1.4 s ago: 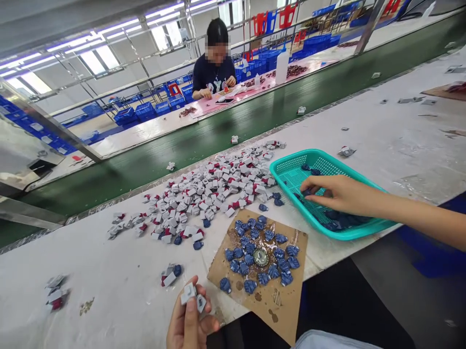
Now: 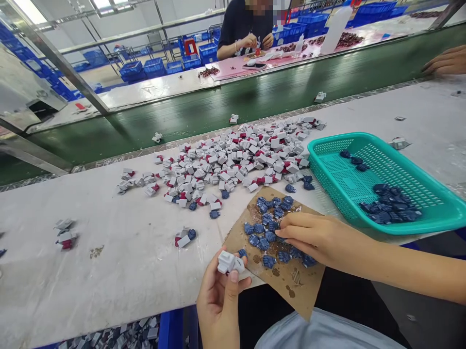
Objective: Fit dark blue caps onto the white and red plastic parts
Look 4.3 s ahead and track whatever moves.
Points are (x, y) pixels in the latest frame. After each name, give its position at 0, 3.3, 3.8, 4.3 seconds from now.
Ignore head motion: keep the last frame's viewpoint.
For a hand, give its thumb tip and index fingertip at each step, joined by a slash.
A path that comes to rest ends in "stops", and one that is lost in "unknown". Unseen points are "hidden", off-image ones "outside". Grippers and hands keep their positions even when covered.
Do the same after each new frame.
white and red plastic part: (234, 118) (215, 122) (220, 205) hidden
left hand: (237, 264)/(225, 250) (203, 150)/(199, 145) (180, 207)/(164, 197) (198, 283)/(183, 268)

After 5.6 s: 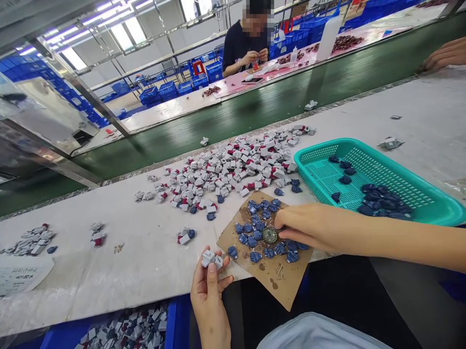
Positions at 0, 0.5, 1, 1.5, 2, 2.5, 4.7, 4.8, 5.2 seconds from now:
white and red plastic part: (212, 259) (234, 266) (247, 261) (257, 263) (254, 262) (270, 270) hidden hidden hidden
white and red plastic part: (205, 141) (205, 141) (205, 141) (205, 141) (205, 141) (205, 141) hidden (243, 270) (272, 276)
dark blue cap: hidden hidden (264, 245) (268, 259) (267, 262) (282, 266) hidden hidden hidden
dark blue cap: hidden hidden hidden hidden hidden hidden (321, 180) (309, 213) (289, 255)
left hand: (213, 260)/(205, 251) (241, 265)/(229, 258) (257, 263)/(240, 251) (268, 264)/(251, 254) (261, 258)/(255, 244) (261, 263)/(277, 269) unknown
right hand: (281, 233)/(280, 235) (263, 234)/(276, 238) (260, 238)/(271, 243) (264, 256)/(278, 264) (260, 256)/(272, 258) (231, 208)/(230, 244) (318, 188)/(311, 189) (310, 214)/(299, 214) (293, 261)/(273, 249)

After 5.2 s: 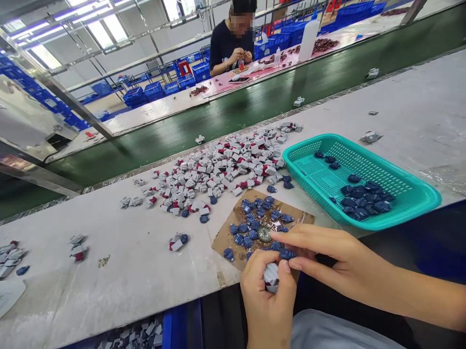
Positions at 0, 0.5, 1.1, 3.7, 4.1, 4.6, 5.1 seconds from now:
white and red plastic part: (271, 276) (235, 278) (248, 264) hidden hidden hidden hidden
white and red plastic part: (199, 139) (199, 139) (199, 139) (240, 230) (230, 244) (222, 256) (240, 254)
dark blue cap: (287, 254) (279, 252) (270, 250) hidden hidden hidden hidden
dark blue cap: hidden hidden hidden (319, 191) (275, 221) (269, 233) (262, 246)
left hand: (282, 259)/(292, 268) (242, 278)/(228, 253) (262, 266)/(244, 255) (233, 229)/(236, 224) (239, 252)/(228, 234) (235, 260)/(225, 248) (253, 256)/(241, 245)
right hand: (291, 260)/(271, 249) (265, 232)/(262, 236) (268, 253)/(273, 247) (322, 197)/(306, 195) (278, 222)/(258, 217) (268, 235)/(270, 244) (260, 250)/(270, 250)

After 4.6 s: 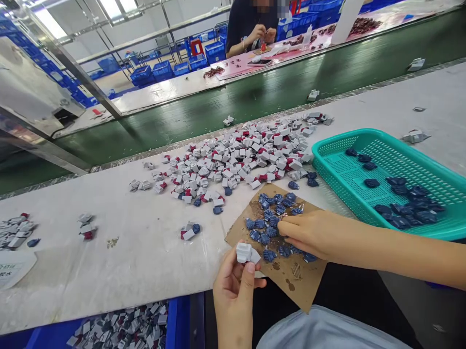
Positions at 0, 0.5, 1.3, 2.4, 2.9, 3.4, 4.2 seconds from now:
white and red plastic part: (248, 254) (269, 254) (285, 268) hidden hidden hidden hidden
white and red plastic part: (229, 120) (229, 120) (229, 120) (229, 120) (172, 116) (171, 214) (251, 268)
dark blue cap: (298, 232) (290, 246) hidden hidden hidden hidden hidden
dark blue cap: hidden hidden hidden hidden hidden (327, 209) (279, 232)
left hand: (257, 258)/(242, 243) (280, 257)/(262, 242) (303, 272)/(287, 262) unknown
right hand: (287, 233)/(290, 242) (290, 251)/(297, 251) (283, 266)/(297, 271) (374, 181)/(360, 181) unknown

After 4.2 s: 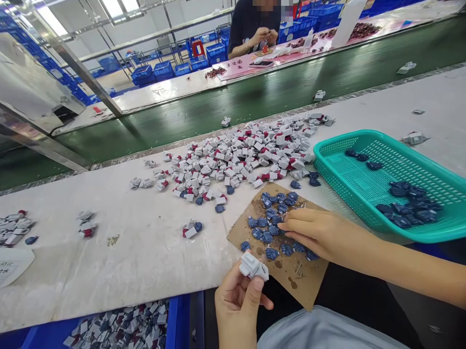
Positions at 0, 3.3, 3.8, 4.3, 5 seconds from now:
white and red plastic part: (226, 121) (203, 106) (217, 163) (231, 227) (229, 232)
left hand: (267, 274)/(246, 252) (190, 138)/(184, 139) unknown

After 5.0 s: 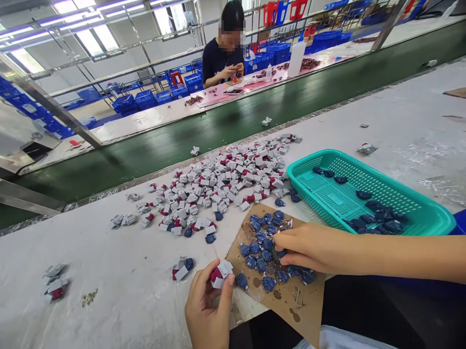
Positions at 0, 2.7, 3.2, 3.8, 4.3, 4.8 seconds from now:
white and red plastic part: (195, 150) (141, 167) (175, 188) (323, 280) (284, 308) (246, 298)
left hand: (230, 271)/(219, 262) (148, 162)/(147, 166) unknown

